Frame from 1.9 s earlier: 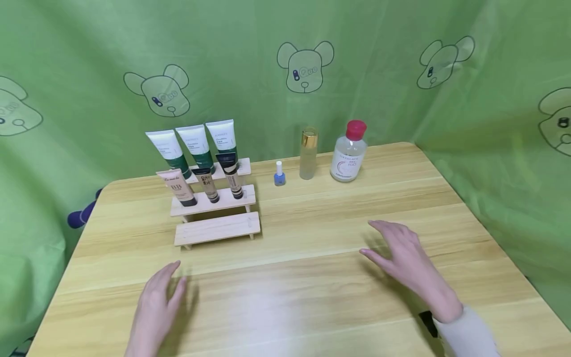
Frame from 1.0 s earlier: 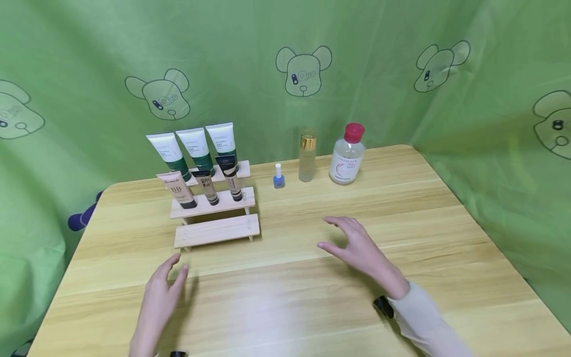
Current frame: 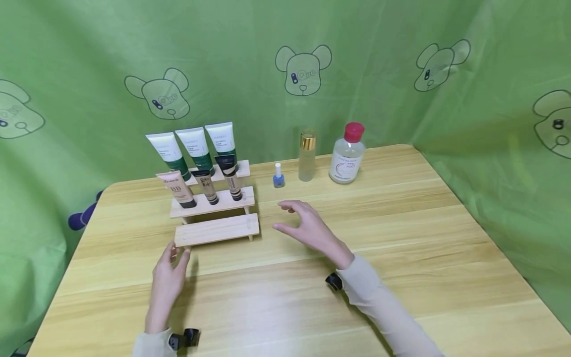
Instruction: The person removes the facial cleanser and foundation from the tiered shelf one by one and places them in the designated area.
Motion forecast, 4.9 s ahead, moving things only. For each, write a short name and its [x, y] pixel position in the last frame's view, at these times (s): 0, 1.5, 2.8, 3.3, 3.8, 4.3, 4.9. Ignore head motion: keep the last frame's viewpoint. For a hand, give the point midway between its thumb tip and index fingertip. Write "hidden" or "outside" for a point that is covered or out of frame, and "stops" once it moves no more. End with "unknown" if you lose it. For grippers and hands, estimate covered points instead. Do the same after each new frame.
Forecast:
black and beige foundation tube: [231, 178] [231, 178] [231, 178] [232, 177] [237, 179] [247, 182] [271, 189]
right hand: [290, 215] [254, 190] [246, 185] [248, 187] [253, 190] [262, 192] [283, 200]

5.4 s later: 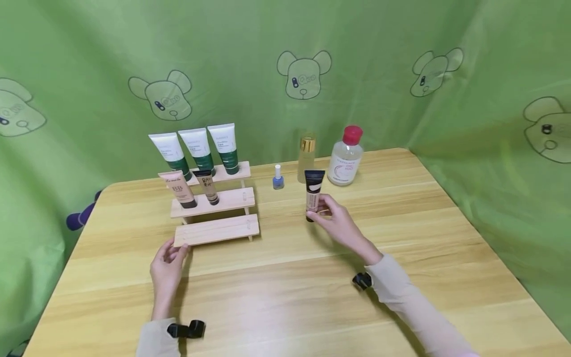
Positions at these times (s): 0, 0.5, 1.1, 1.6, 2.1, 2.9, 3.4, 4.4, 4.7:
black and beige foundation tube: [312, 195] [340, 199] [360, 202] [372, 203] [376, 206] [377, 209] [375, 211] [372, 214] [372, 215]
right hand: [323, 205] [348, 209] [368, 213] [383, 214] [389, 216] stops

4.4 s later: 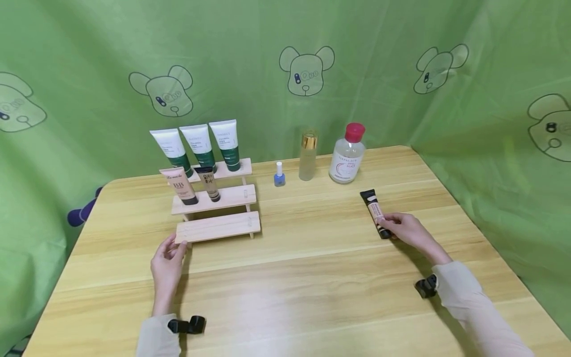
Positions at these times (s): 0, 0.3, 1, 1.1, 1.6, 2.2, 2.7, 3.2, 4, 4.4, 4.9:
right hand: [392, 217] [393, 217] [395, 216] [396, 215] [387, 210] [351, 203] [318, 207] [294, 206] [258, 198] [247, 199] [238, 193]

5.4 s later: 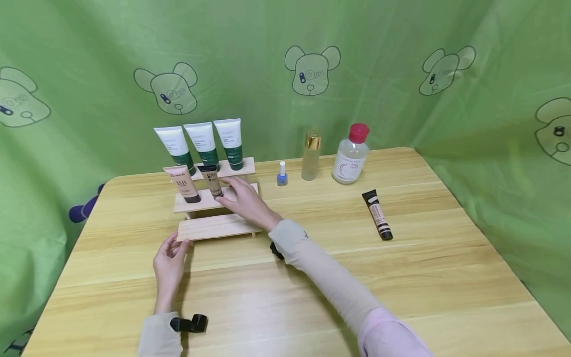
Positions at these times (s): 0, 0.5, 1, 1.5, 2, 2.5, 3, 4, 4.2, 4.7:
small tan foundation tube with black cap: [211, 182] [212, 182] [212, 181] [215, 180] [219, 183] [225, 186] [229, 191] [245, 199] [251, 199] [266, 202]
right hand: [234, 188] [229, 186] [228, 186] [232, 186] [235, 189] [241, 192] [246, 196] [260, 206] [265, 206] [279, 209]

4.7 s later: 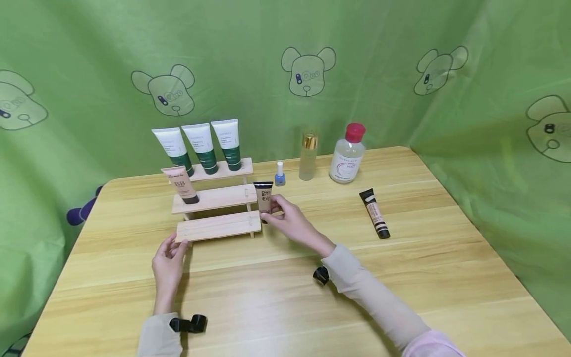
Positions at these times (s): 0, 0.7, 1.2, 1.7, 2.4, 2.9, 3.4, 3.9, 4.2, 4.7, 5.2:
small tan foundation tube with black cap: [264, 201] [292, 201] [314, 202] [334, 203] [340, 210] [341, 213] stops
right hand: [277, 208] [304, 210] [327, 211] [348, 212] [356, 220] [355, 223] [353, 223] [355, 222] [359, 219] stops

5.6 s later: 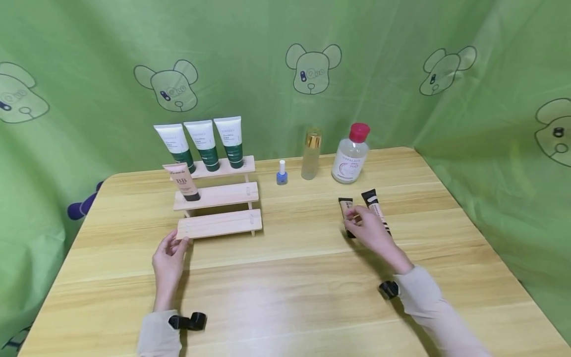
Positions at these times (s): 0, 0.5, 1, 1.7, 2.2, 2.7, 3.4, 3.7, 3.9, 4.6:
right hand: [358, 217] [330, 216] [303, 213] [266, 208] [248, 205] [228, 198] [216, 191] [209, 189] [206, 190] [204, 187]

